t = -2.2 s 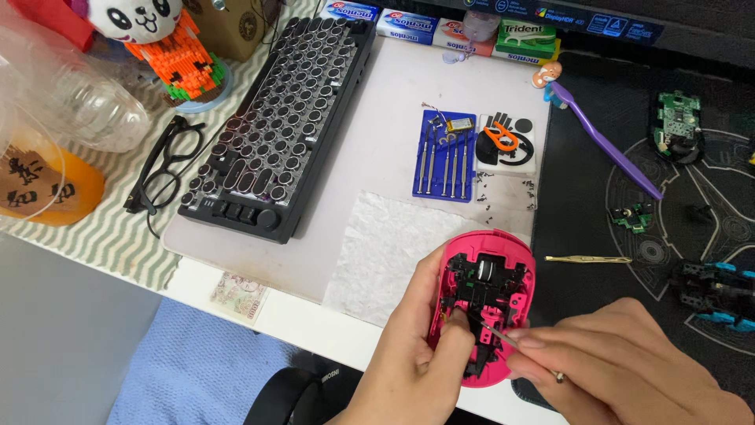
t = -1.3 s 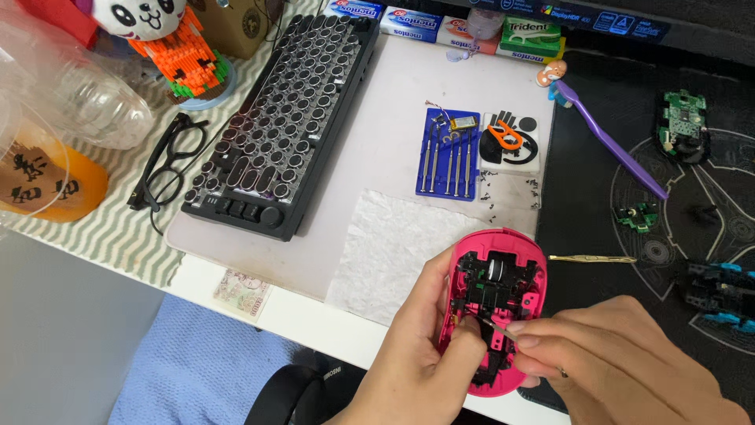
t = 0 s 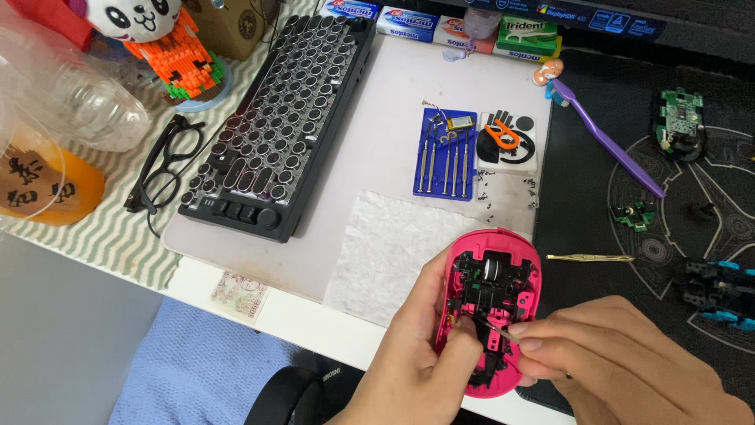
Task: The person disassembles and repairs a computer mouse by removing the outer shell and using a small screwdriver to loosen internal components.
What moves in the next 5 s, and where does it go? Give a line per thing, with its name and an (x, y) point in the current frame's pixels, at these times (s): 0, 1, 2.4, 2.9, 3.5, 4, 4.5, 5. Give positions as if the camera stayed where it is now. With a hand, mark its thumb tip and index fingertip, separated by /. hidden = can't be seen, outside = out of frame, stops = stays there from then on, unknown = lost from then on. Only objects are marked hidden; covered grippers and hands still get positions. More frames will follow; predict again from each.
small silver screwdriver: (527, 348) (530, 348) (539, 335) (532, 341) (522, 337) stops
left hand: (472, 313)/(488, 237) (474, 318)/(486, 239) (477, 315)/(487, 242) (429, 281)/(492, 247) (437, 283)/(478, 246) (438, 283)/(477, 243) (442, 282)/(483, 243) (446, 287)/(485, 242)
right hand: (539, 354)/(523, 345) (540, 367)/(511, 350) (540, 340)/(517, 324) (536, 347)/(521, 334) (537, 349)/(515, 334) (538, 352)/(514, 337) (531, 342)/(511, 334) (536, 342)/(516, 331)

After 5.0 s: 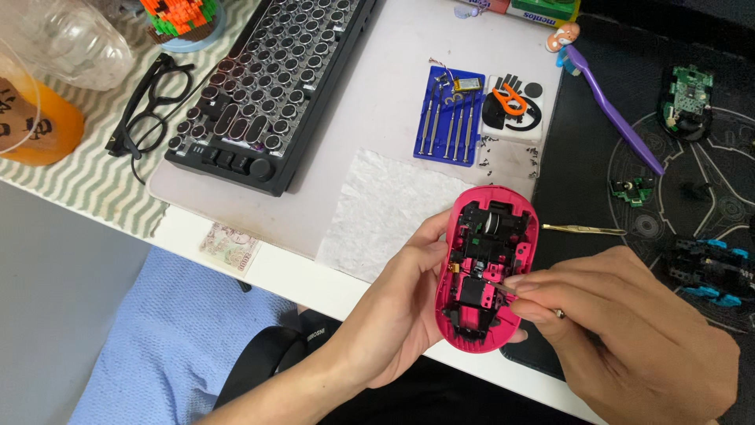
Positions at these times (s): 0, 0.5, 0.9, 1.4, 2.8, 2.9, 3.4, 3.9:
right hand: (533, 303)/(514, 291) (530, 312)/(513, 287) (524, 303)/(506, 286) (520, 303)/(504, 281) (520, 296)/(504, 280) (522, 300)/(505, 280) (520, 297)/(501, 278) (519, 290)/(499, 277)

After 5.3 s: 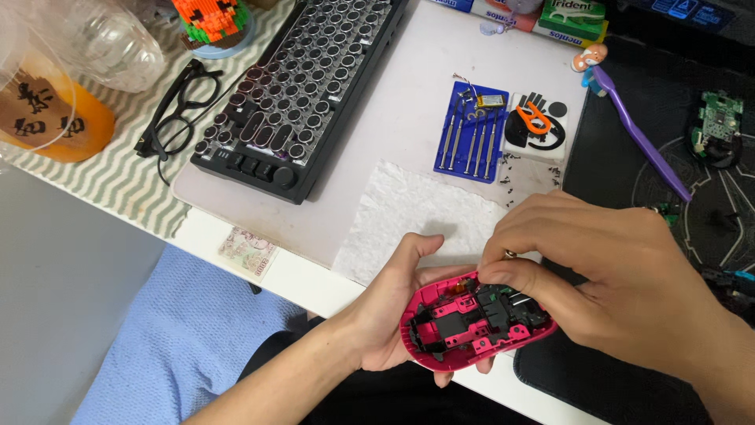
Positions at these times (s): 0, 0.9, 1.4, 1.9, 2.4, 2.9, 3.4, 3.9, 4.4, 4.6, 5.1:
right hand: (481, 268)/(489, 274) (474, 274)/(485, 274) (475, 275)/(484, 277) (474, 274)/(484, 276) (477, 270)/(489, 271) (473, 273)/(486, 274) (469, 277)/(484, 273) (470, 276)/(485, 271) (468, 279)/(486, 275) stops

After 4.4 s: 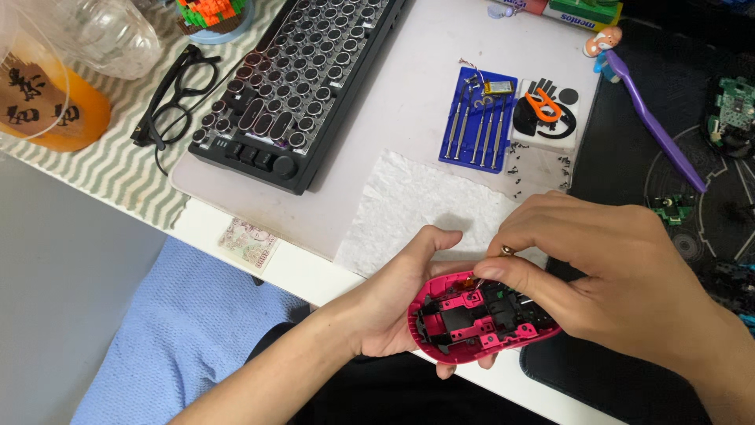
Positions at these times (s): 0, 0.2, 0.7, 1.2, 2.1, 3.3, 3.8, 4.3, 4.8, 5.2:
left hand: (464, 235)/(517, 296) (464, 235)/(520, 295) (465, 234)/(524, 291) (467, 236)/(517, 298) (468, 240)/(519, 295) (468, 240)/(512, 298) (469, 238)/(519, 290) (471, 242)/(524, 276) stops
right hand: (476, 273)/(494, 269) (476, 273)/(492, 268) (471, 276)/(495, 266) (461, 281)/(497, 275) (490, 276)/(486, 293) (477, 273)/(475, 271) (488, 268)/(482, 266) (496, 264)/(483, 265) (491, 265)/(481, 263) (494, 266)/(486, 267)

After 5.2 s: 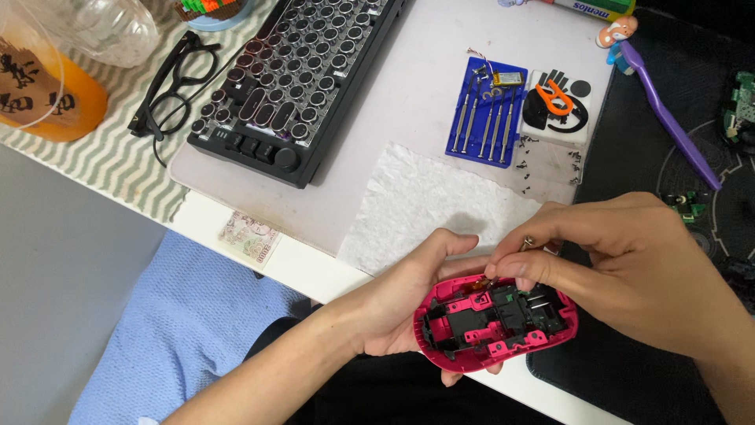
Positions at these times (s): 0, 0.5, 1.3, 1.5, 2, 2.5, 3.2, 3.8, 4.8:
right hand: (505, 265)/(496, 266) (503, 267)/(496, 267) (505, 270)/(494, 271) (506, 268)/(498, 268) (506, 262)/(496, 265) (508, 263)/(498, 263) (504, 269)/(497, 265) (497, 274)/(495, 268) (493, 281)/(499, 266)

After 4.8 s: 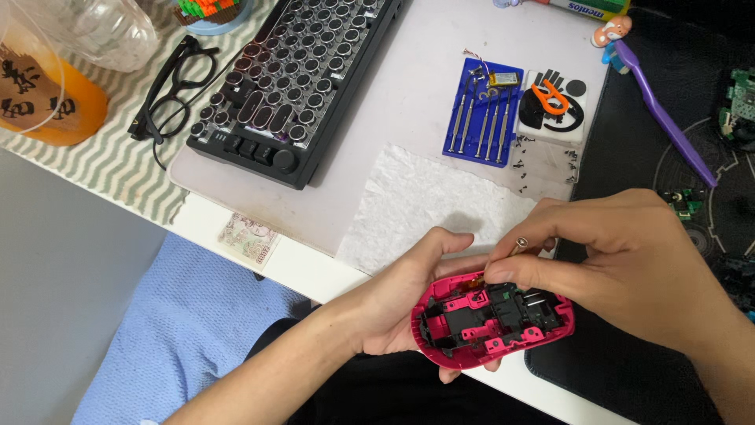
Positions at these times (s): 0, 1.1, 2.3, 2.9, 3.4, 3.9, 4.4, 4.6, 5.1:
left hand: (474, 237)/(535, 266) (475, 236)/(533, 279) (474, 238)/(527, 280) (476, 238)/(530, 279) (474, 238)/(531, 273) (474, 238)/(533, 272) (475, 237)/(534, 272) (475, 237)/(537, 271) (478, 239)/(534, 284)
right hand: (489, 279)/(495, 264) (499, 281)/(488, 273) (497, 275)/(488, 265) (490, 284)/(492, 269) (493, 280)/(491, 265) (489, 282)/(492, 265) (487, 287)/(498, 267) (483, 290)/(499, 269) (472, 286)/(502, 285)

